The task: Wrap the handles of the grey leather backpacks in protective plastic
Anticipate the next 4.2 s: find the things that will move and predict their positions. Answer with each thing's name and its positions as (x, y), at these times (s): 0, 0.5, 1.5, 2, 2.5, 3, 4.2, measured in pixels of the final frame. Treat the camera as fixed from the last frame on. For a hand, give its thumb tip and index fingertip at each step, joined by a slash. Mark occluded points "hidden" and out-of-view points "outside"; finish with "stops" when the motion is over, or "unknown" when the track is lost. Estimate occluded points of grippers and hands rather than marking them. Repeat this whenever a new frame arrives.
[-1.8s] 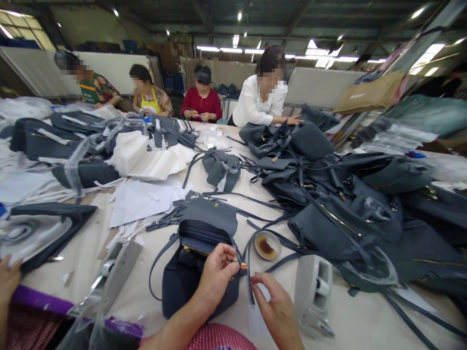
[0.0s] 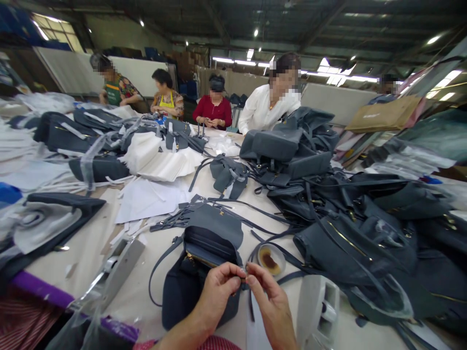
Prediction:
grey leather backpack: (203, 266) (202, 268) (203, 267) (204, 267) (208, 264) (206, 256) (199, 288)
left hand: (243, 282)/(244, 279) (243, 283)/(246, 279) (242, 286)/(249, 268) (241, 281)/(244, 267) (198, 296)/(205, 290) (186, 304)/(195, 294) (206, 253)/(197, 258)
right hand: (254, 276)/(249, 270) (257, 274)/(248, 272) (265, 282)/(259, 284) unknown

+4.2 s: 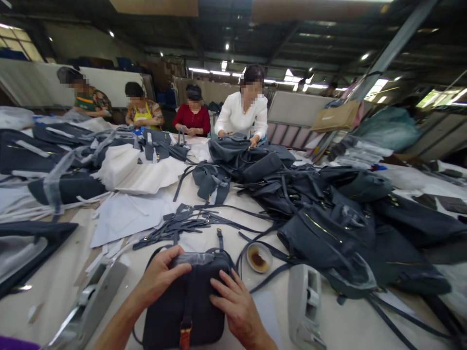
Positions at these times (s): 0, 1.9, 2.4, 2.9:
grey leather backpack: (187, 299) (184, 269) (194, 278) (201, 280)
left hand: (191, 262)/(183, 269) (192, 239)/(189, 249) (187, 240)/(194, 244) (197, 261)/(200, 256)
right hand: (224, 300)/(210, 301) (244, 239)/(239, 238) (211, 269)/(204, 258) (225, 270)/(218, 268)

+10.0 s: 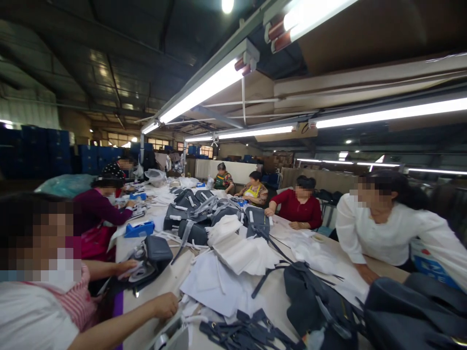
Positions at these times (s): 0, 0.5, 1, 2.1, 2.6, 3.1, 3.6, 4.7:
left hand: (194, 298)/(183, 309) (200, 323)/(208, 311) outside outside outside outside outside outside

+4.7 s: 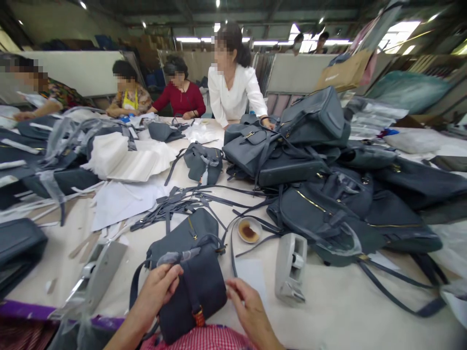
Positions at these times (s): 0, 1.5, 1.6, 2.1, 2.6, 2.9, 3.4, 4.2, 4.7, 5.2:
grey leather backpack: (188, 272) (172, 257) (177, 258) (177, 259) (178, 257) (177, 258) (177, 256) (177, 257) (174, 256) hidden
translucent white wrapping sheet: (252, 278) (239, 276) (244, 290) (244, 286) (245, 286) (245, 282) (245, 289) (239, 296) (239, 295) hidden
left hand: (183, 263)/(181, 278) (173, 268)/(178, 270) stops
right hand: (230, 293)/(224, 288) (247, 263)/(247, 259) (254, 275)/(252, 271) (256, 269)/(253, 270) (258, 268)/(258, 264) (258, 268)/(257, 266) (259, 272)/(258, 279) (252, 275)/(252, 275) (251, 274)/(250, 279) (248, 242)/(248, 238)

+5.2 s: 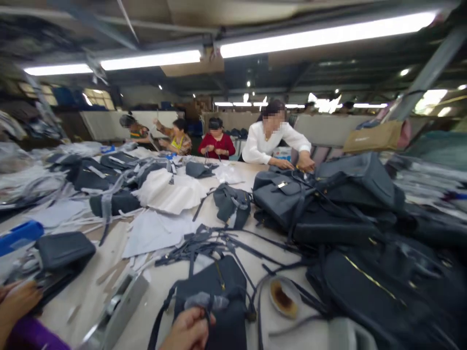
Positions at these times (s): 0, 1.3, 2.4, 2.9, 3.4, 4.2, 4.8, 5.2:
grey leather backpack: hidden (209, 299) (208, 304) (208, 304) (205, 301) (205, 306) (202, 319) (209, 345)
translucent white wrapping sheet: hidden (243, 343) (238, 342) (238, 338) (236, 338) (230, 331) outside outside
right hand: (285, 309)/(285, 303) (262, 337)/outside (292, 342)/(293, 347) (236, 345)/(240, 335) (265, 340)/(261, 343) (294, 341)/(296, 328) (263, 329)/(258, 319) outside

